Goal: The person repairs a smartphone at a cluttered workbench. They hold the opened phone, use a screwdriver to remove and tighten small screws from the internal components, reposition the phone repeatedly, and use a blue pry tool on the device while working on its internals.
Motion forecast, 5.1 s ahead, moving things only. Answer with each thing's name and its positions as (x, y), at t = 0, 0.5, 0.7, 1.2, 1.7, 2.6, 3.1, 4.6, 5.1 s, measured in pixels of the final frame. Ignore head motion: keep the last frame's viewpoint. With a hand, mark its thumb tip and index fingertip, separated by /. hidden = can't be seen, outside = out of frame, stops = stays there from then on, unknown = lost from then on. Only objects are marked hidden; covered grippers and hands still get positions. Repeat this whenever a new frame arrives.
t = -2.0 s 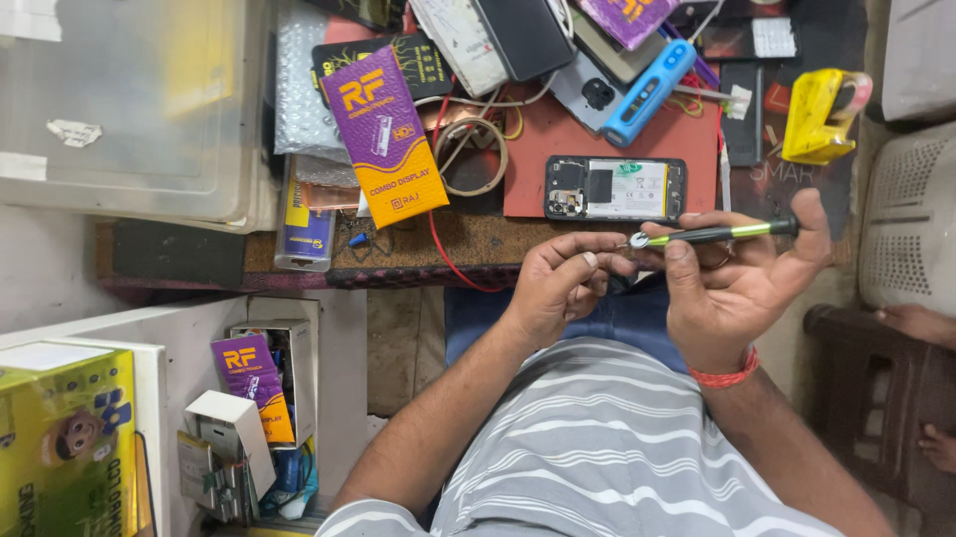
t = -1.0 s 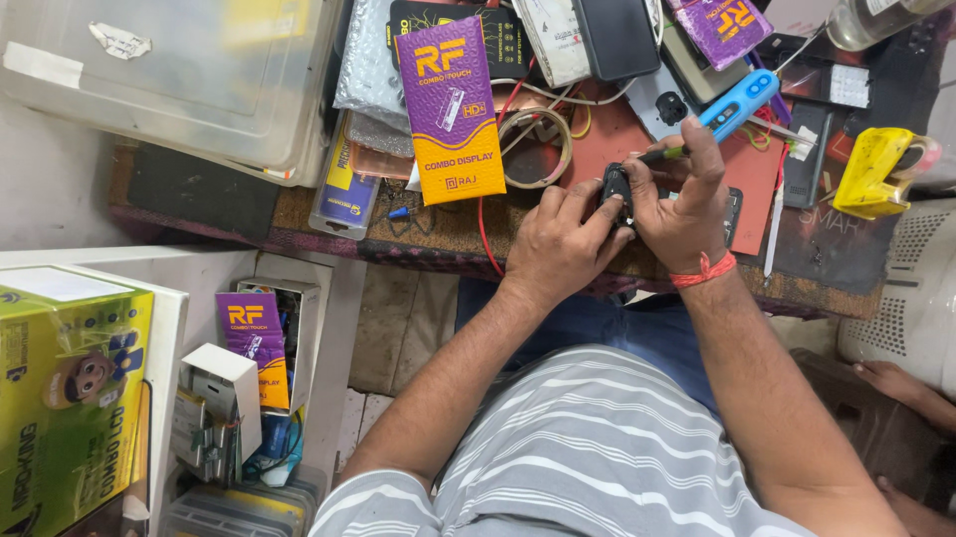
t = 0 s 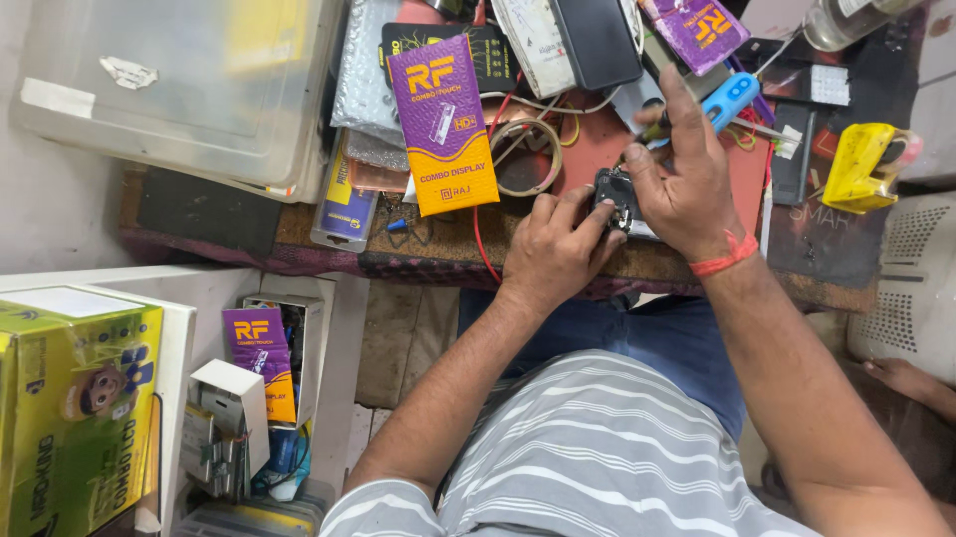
black and green precision screwdriver: (654, 133) (652, 140) (704, 176) (823, 260) (928, 334) (855, 296) (784, 305) (695, 179) (687, 192)
left hand: (619, 237)/(609, 204) (614, 239)/(606, 205) (610, 238)/(605, 208) (605, 232)/(600, 200) (799, 243)/(795, 231) (739, 272)/(716, 254) (663, 276)/(628, 255) (608, 252)/(610, 215) (612, 248)/(592, 238)
right hand: (630, 144)/(659, 80) (620, 150)/(646, 99) (616, 158)/(643, 111) (596, 161)/(619, 103) (905, 321)/outside (819, 296)/(927, 288) (715, 296)/(889, 302) (658, 189)/(733, 145) (649, 202)/(716, 156)

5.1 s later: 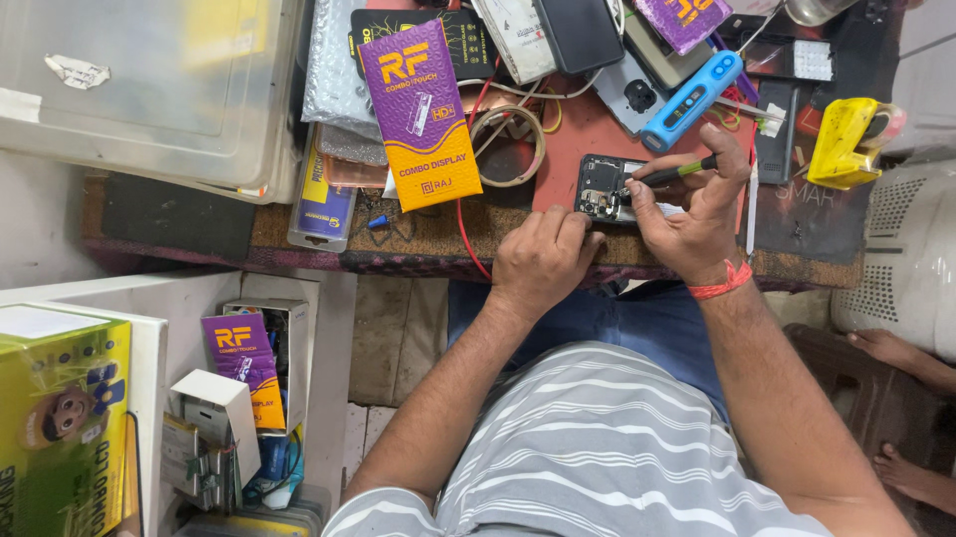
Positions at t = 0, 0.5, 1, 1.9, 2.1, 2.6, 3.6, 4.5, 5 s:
black and green precision screwdriver: (672, 173) (661, 181) (658, 183) hidden hidden hidden (641, 168) (648, 176) (695, 233)
left hand: (598, 235)/(577, 225) (598, 235)/(577, 228) (600, 236)/(577, 231) (730, 314)/(754, 292) (781, 256)/(781, 241) (759, 232)/(764, 217) (791, 281)/(799, 263) (580, 240)/(595, 260) (595, 236)/(612, 254)
right hand: (634, 186)/(700, 135) (629, 194)/(684, 144) (627, 192)/(684, 143) (612, 174)/(634, 106) (623, 184)/(650, 122) (620, 185)/(633, 117) (622, 188)/(634, 129) (624, 189)/(680, 134) (639, 243)/(747, 198)

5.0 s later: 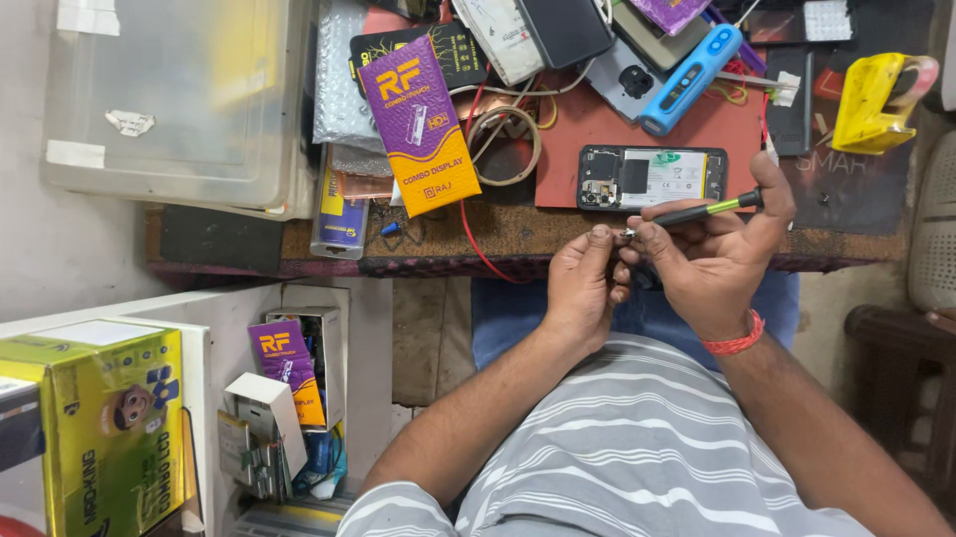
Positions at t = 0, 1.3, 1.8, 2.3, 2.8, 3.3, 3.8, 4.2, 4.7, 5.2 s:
black and green precision screwdriver: (699, 212) (670, 228) (690, 240) (689, 250) (686, 250) (785, 221) (726, 245) (724, 250) (723, 249) (640, 170)
left hand: (602, 225)/(623, 241) (632, 251)/(634, 266) (631, 247)/(640, 263) (643, 251)/(643, 257) (645, 253)/(644, 261) (624, 250)/(618, 262) (625, 253)/(622, 255) (630, 262)/(629, 258) (631, 259)/(632, 256) (612, 292)/(626, 284)
right hand: (644, 227)/(749, 170) (648, 261)/(671, 230) (649, 258)/(678, 238) (649, 257)/(684, 241) (651, 263)/(681, 240) (779, 206)/(769, 204) (691, 250)/(736, 225) (675, 254)/(811, 214) (678, 253)/(792, 219) (605, 187)/(660, 136)

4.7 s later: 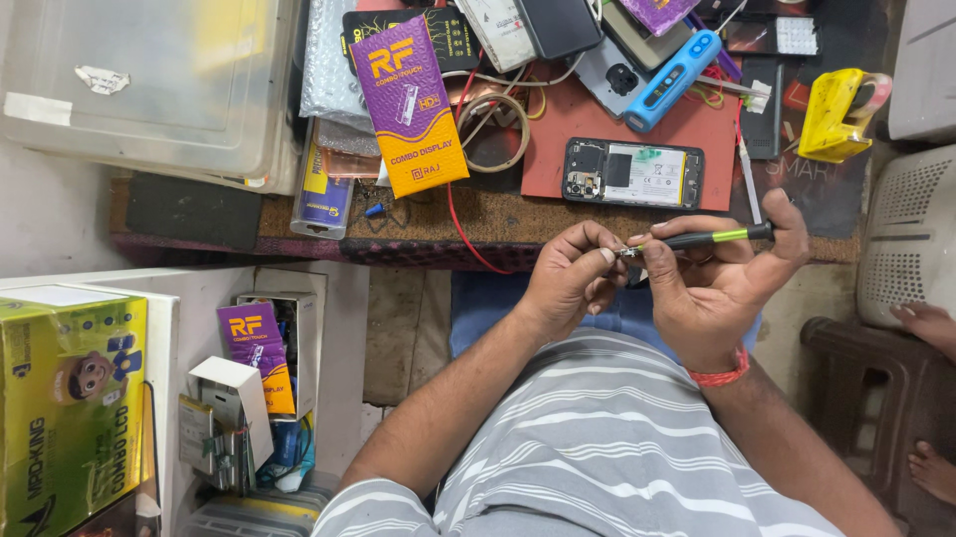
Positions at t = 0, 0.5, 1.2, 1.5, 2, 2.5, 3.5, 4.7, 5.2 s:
black and green precision screwdriver: (699, 239) (622, 164) (603, 175) (603, 175) (603, 176) (593, 169) hidden (727, 351) (730, 352)
left hand: (610, 251)/(612, 248) (591, 284)/(605, 277) (608, 280)/(615, 269) (638, 267)/(637, 248) (630, 257)/(628, 242) (629, 258)/(625, 239) (623, 259)/(639, 201) (750, 206)/(754, 194) (746, 198)/(751, 187)
right hand: (656, 243)/(764, 210) (588, 180)/(643, 130) (582, 189)/(616, 135) (584, 176)/(591, 126) (588, 177)/(600, 124) (580, 176)/(588, 122) (559, 205)/(547, 150) (722, 344)/(757, 331) (728, 342)/(760, 330)

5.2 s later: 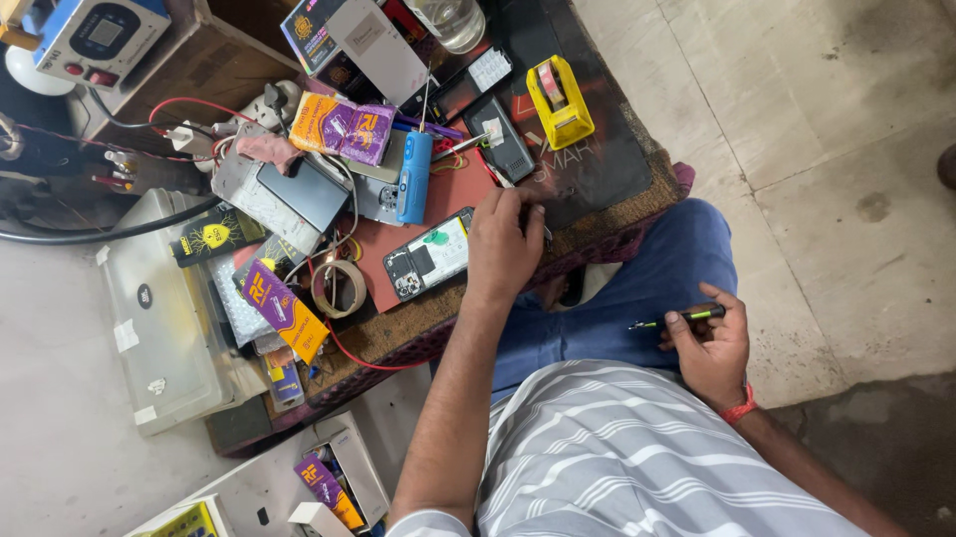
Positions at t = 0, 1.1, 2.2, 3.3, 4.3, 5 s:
black and green precision screwdriver: (680, 318) (699, 300) (466, 317) (436, 357) (444, 243) (437, 265)
purple and orange RF combo display packet: (284, 310) (284, 310) (284, 310) (284, 310) (282, 349) (269, 344)
left hand: (540, 209)/(537, 199) (557, 171)/(554, 178) (446, 321)/(451, 312) (445, 319)/(457, 309) (328, 351)/(295, 337) (407, 310)/(387, 300)
right hand: (669, 311)/(701, 279) (695, 291)/(723, 254) (465, 323)/(468, 291) (441, 336)/(421, 362) (448, 260)/(429, 206) (448, 274)/(413, 240)

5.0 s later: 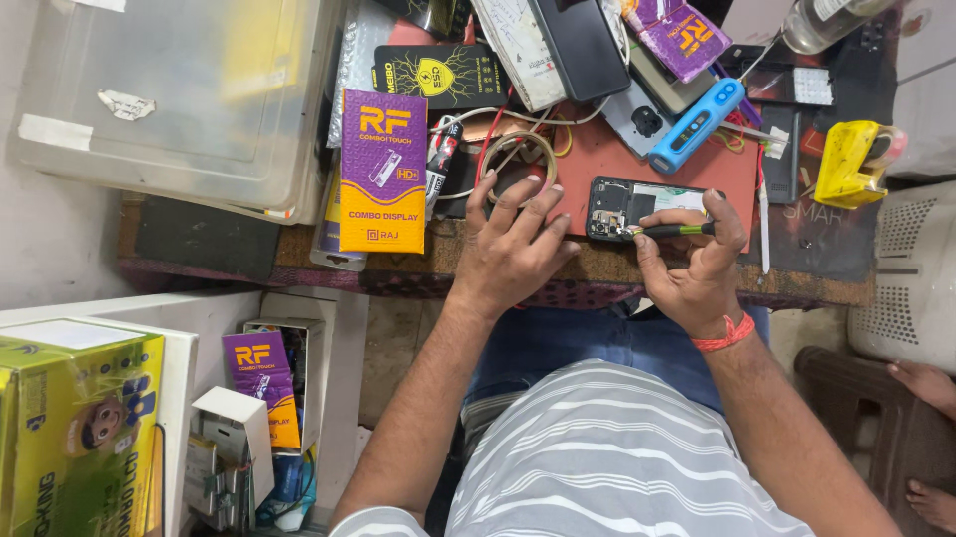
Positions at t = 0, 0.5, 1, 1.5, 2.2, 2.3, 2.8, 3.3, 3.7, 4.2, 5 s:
black and green precision screwdriver: (672, 230) (677, 233) (667, 226) (667, 225) (679, 226) (674, 229) (653, 227) (643, 229) (746, 293) (742, 390) (747, 386)
left hand: (574, 246)/(559, 222) (573, 252)/(559, 229) (580, 256)/(568, 219) (611, 243)/(603, 162) (612, 244)/(596, 161) (611, 245)/(595, 162) (608, 246)/(582, 167) (603, 244)/(574, 181) (626, 253)/(613, 215) (778, 297)/(803, 246) (772, 261)/(790, 230)
right hand: (641, 241)/(710, 195) (648, 241)/(713, 202) (653, 239)/(703, 184) (657, 219)/(695, 172) (659, 223)/(683, 186) (656, 226)/(676, 188) (645, 233)/(660, 195) (627, 241)/(656, 201) (723, 291)/(808, 277) (731, 383)/(780, 369) (740, 377)/(784, 361)

